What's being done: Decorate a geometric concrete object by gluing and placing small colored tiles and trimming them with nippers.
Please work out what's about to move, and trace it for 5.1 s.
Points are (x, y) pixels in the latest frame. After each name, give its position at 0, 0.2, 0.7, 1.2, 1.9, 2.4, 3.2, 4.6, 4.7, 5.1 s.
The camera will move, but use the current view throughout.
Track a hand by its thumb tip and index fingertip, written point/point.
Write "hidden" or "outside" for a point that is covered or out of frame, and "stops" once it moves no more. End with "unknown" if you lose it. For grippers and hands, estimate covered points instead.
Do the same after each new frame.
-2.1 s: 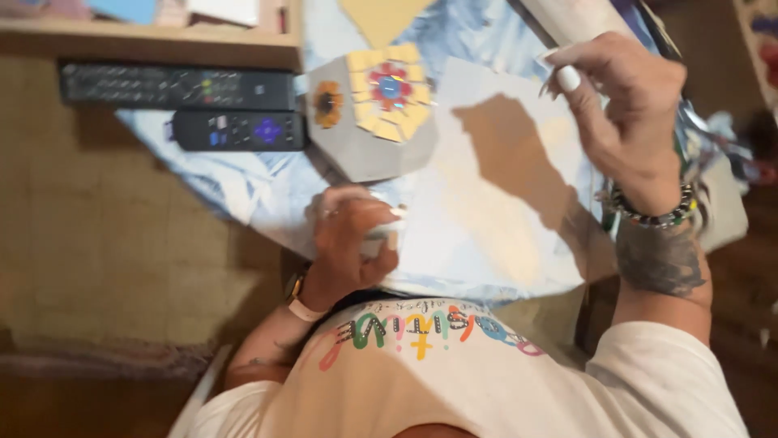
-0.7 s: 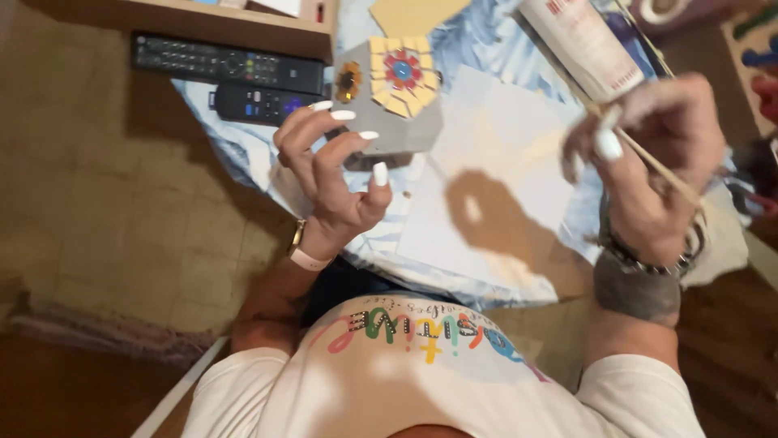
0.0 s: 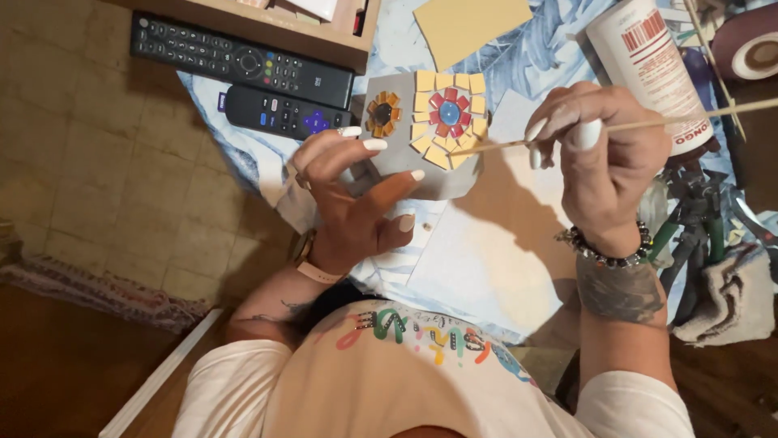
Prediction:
long wooden skewer: (620, 128) (617, 133) (619, 132) (623, 133) (643, 121) (642, 119) (639, 119) stops
left hand: (408, 230)/(413, 177) (405, 227)/(412, 175) (409, 223)/(415, 169) (411, 219)/(413, 169) (409, 219)/(411, 167) (406, 214)/(406, 169) (401, 216)/(403, 170) (397, 212)/(400, 167) stops
right hand: (584, 130)/(544, 123) (556, 133)/(526, 127) (547, 129)/(519, 129) (546, 130)/(517, 129) (587, 118)/(555, 113) (575, 120)/(542, 117) (571, 119)/(540, 115) (562, 119)/(534, 121) (565, 120)/(538, 120) (569, 120)/(540, 123)

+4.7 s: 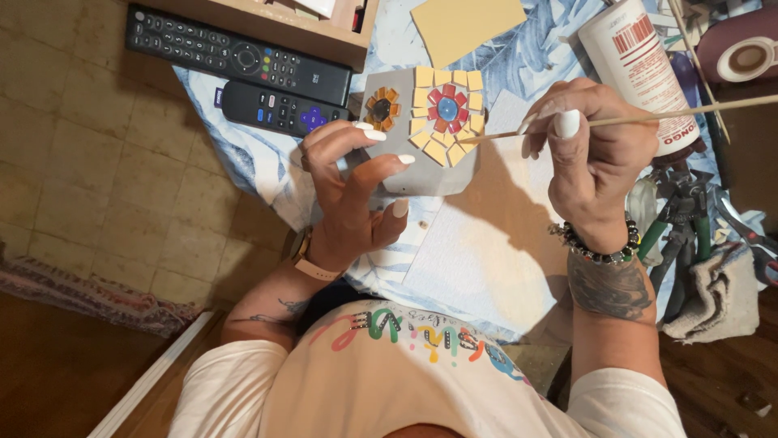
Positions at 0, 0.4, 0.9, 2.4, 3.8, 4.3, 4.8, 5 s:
long wooden skewer: (630, 118) (630, 118) (629, 120) (632, 122) (631, 125) (631, 126) (596, 135) (594, 135)
left hand: (399, 205)/(401, 162) (399, 204)/(401, 161) (467, 267)/(464, 205) (460, 248)/(453, 182) (456, 247)/(455, 187) (425, 255)/(427, 191) (396, 221)/(395, 158) (396, 221)/(401, 160)
right hand: (564, 115)/(536, 116) (567, 114)/(538, 119) (565, 117)/(533, 124) (570, 117)/(541, 123) (569, 118)/(542, 121) (577, 126)/(547, 114) (539, 123)/(511, 124) (535, 123)/(508, 125)

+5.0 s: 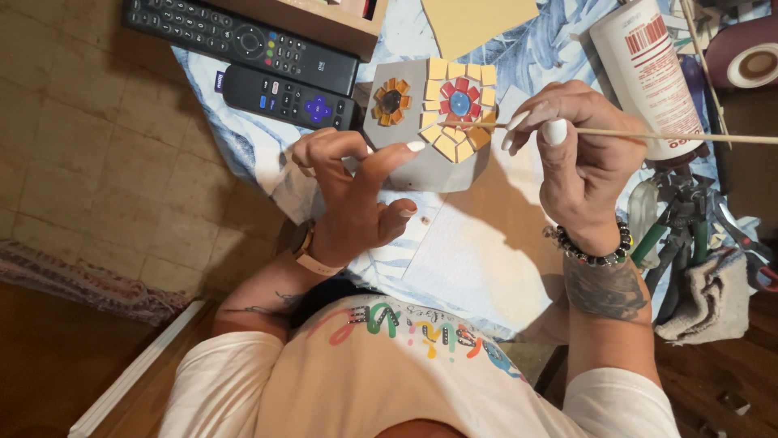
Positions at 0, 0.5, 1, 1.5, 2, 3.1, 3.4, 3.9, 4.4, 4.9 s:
long wooden skewer: (614, 133) (613, 135) (618, 133) (625, 133) (633, 134) (623, 132) (622, 133) (623, 134) (622, 134) (626, 146)
left hand: (404, 214)/(410, 151) (412, 215)/(415, 154) (400, 210)/(401, 146) (417, 214)/(407, 120) (439, 221)/(408, 114) (439, 217)/(415, 111) (439, 217)/(415, 109) (437, 216)/(416, 111) (435, 214)/(415, 112) (439, 248)/(398, 144)

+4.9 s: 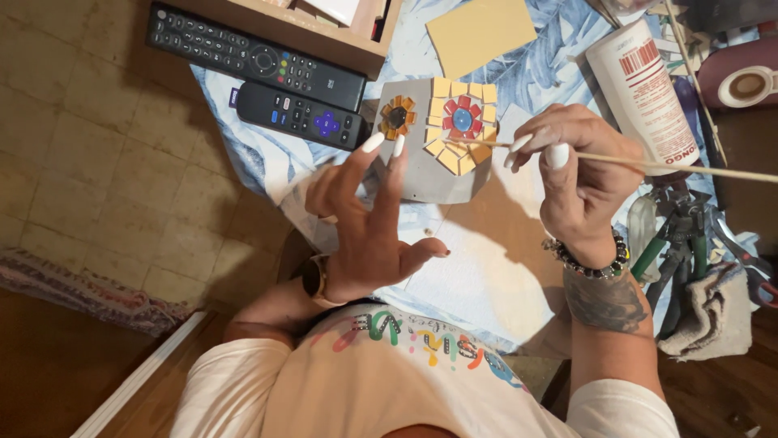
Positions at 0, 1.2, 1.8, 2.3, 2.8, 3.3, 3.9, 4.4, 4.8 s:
long wooden skewer: (620, 161) (614, 206) (615, 204) (640, 164) (615, 173) (613, 177) (613, 177) (612, 178) (621, 179)
left hand: (442, 257)/(404, 157) (472, 254)/(418, 149) (473, 253)/(417, 149) (468, 255)/(418, 149) (466, 255)/(417, 151) (466, 255)/(417, 150) (470, 259)/(422, 156) (473, 260)/(428, 160) (464, 273)/(401, 166)
right hand: (552, 142)/(526, 141) (520, 176)/(495, 172) (521, 173)/(495, 172) (597, 150)/(569, 143) (545, 151)/(520, 149) (544, 157)/(518, 154) (540, 155)/(517, 153) (540, 157)/(516, 153) (551, 157)/(524, 154)

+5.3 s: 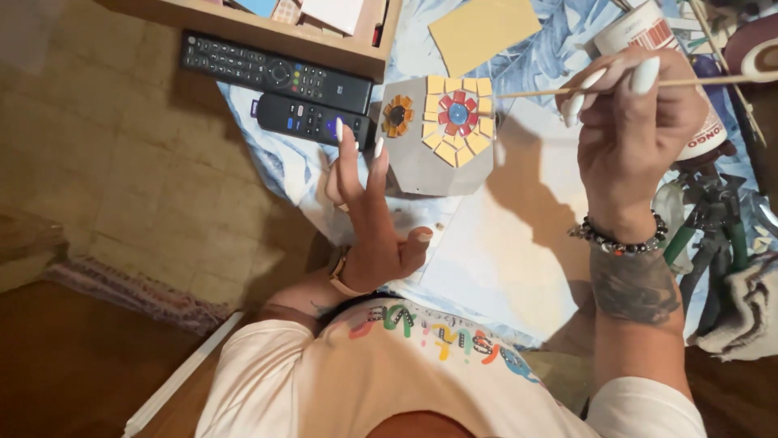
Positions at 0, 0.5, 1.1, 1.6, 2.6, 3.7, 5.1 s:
long wooden skewer: (650, 84) (639, 125) (644, 136) (648, 139) (640, 136) (618, 140) (611, 142)
left hand: (423, 236)/(384, 151) (451, 224)/(399, 125) (452, 210)/(409, 101) (449, 209)/(413, 105) (454, 210)/(414, 105) unknown
right hand: (631, 74)/(604, 81) (550, 109)/(520, 109) (531, 112)/(507, 111) (523, 113)/(502, 111) (532, 109)/(511, 109) (526, 119)/(503, 117) (512, 122)/(492, 120)

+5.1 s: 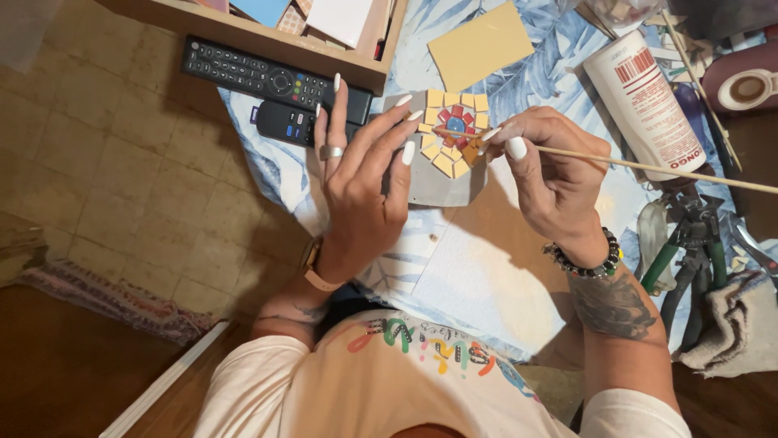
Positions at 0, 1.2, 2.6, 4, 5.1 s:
long wooden skewer: (608, 159) (660, 157) (621, 356) stops
small yellow mosaic tile: (424, 128) (413, 175) (471, 397) hidden (478, 345)
left hand: (396, 152)/(419, 124) (395, 179)/(408, 175) (459, 398)/(465, 406) (446, 376)/(460, 334) (449, 369)/(464, 353)
right hand: (516, 137)/(495, 135) (633, 145)/(596, 153) (482, 393)/(469, 385) (503, 305)/(506, 301) (485, 351)/(479, 345)

